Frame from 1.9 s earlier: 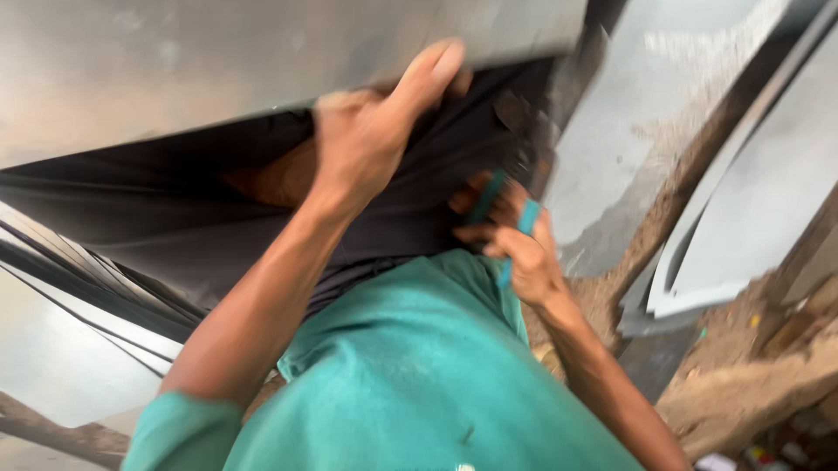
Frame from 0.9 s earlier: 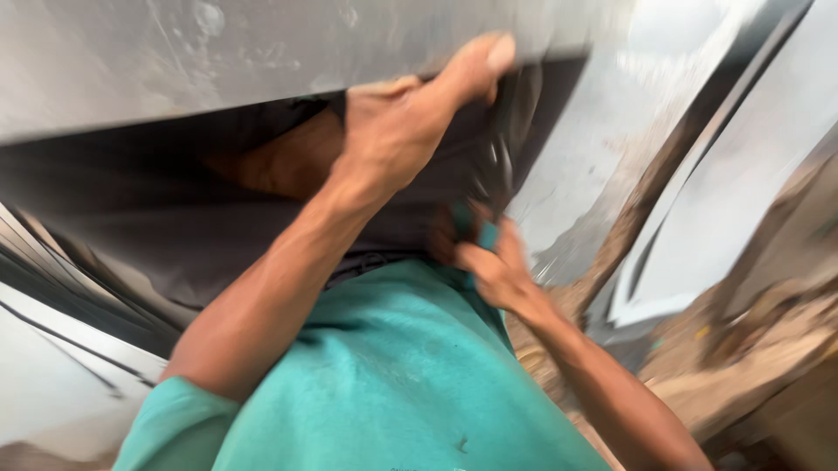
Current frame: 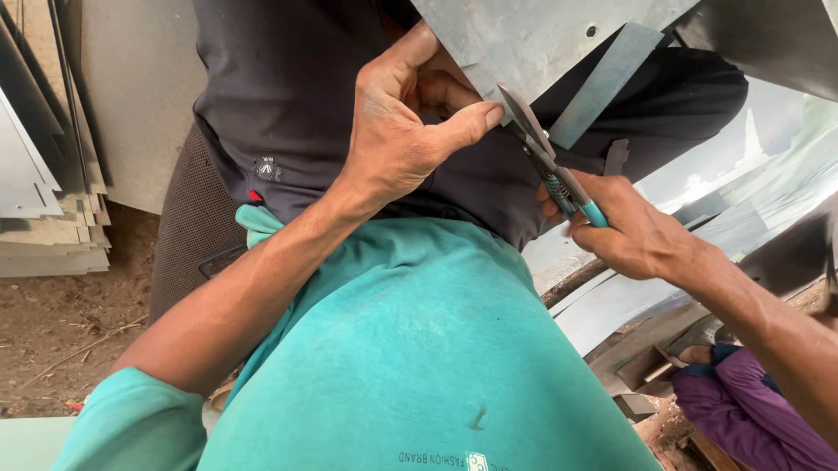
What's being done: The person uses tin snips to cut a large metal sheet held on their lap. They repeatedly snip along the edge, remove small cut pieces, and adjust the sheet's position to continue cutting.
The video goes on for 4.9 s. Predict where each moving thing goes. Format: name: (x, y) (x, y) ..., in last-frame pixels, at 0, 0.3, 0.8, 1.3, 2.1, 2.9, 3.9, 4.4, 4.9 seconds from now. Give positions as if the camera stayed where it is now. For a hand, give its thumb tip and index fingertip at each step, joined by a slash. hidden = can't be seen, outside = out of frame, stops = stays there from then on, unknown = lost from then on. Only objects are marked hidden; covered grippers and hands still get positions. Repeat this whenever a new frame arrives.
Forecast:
large metal sheet: (550, 33) (539, 18) (520, 12) outside outside outside outside outside outside
tin snips with teal handles: (547, 157) (542, 149) (528, 191) (524, 202) (591, 182) (575, 221) (584, 166) (585, 157) (642, 174)
left hand: (491, 114)/(484, 46) (495, 116)/(492, 58) (439, 80)/(452, 54) (580, 42)/(593, 18) (717, 106)/(700, 89) outside (622, 56)/(615, 49) (694, 82)/(698, 68) unknown
right hand: (575, 233)/(552, 205) (570, 213)/(558, 204) (545, 250)/(540, 247) (522, 249)/(518, 245) (548, 242)/(539, 216) (541, 268)/(531, 264) (609, 233)/(591, 229) (528, 217)/(522, 184) (633, 225)/(644, 224)

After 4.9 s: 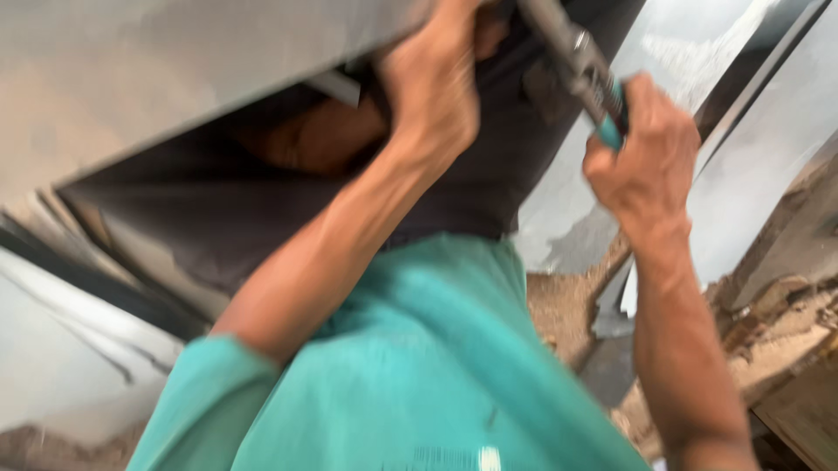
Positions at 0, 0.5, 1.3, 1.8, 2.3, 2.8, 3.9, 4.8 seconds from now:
large metal sheet: (160, 76) (130, 101) outside (198, 23) (148, 119) (162, 124) (77, 163) (163, 153)
tin snips with teal handles: (583, 68) (549, 120) (522, 94) (413, 113) (385, 63) (431, 93) (499, 178) (498, 200)
small dark notched metal gauge: (543, 89) (543, 89) (543, 89) (543, 89) (543, 89) (543, 89) (543, 89) (566, 68)
right hand: (608, 130)/(620, 122) (528, 197)/(524, 191) (523, 178)/(518, 169) (484, 188)/(435, 158) (454, 122)/(434, 120) (414, 218)/(395, 178) (539, 225)/(551, 193) (438, 129)/(431, 129)

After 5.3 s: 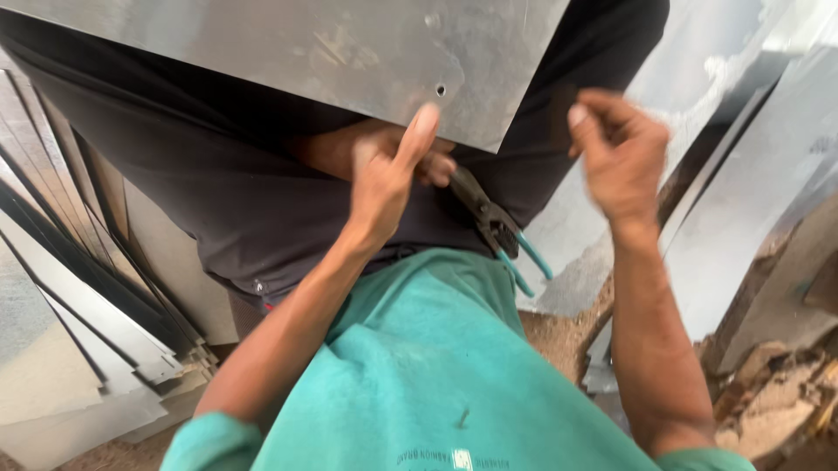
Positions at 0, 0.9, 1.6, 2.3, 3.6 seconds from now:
large metal sheet: (354, 59) (308, 73) (312, 84) (316, 87) (392, 37)
tin snips with teal handles: (495, 225) (495, 225) (495, 225) (495, 225) (542, 188)
small dark notched metal gauge: (563, 115) hidden (546, 20) hidden hidden
left hand: (426, 122)/(436, 151) (417, 97)/(421, 140) (417, 117)/(425, 142) (418, 104)/(421, 136) (535, 114)/(526, 101)
right hand: (573, 117)/(575, 101) (473, 150)/(458, 134) (552, 51)/(555, 35) unknown

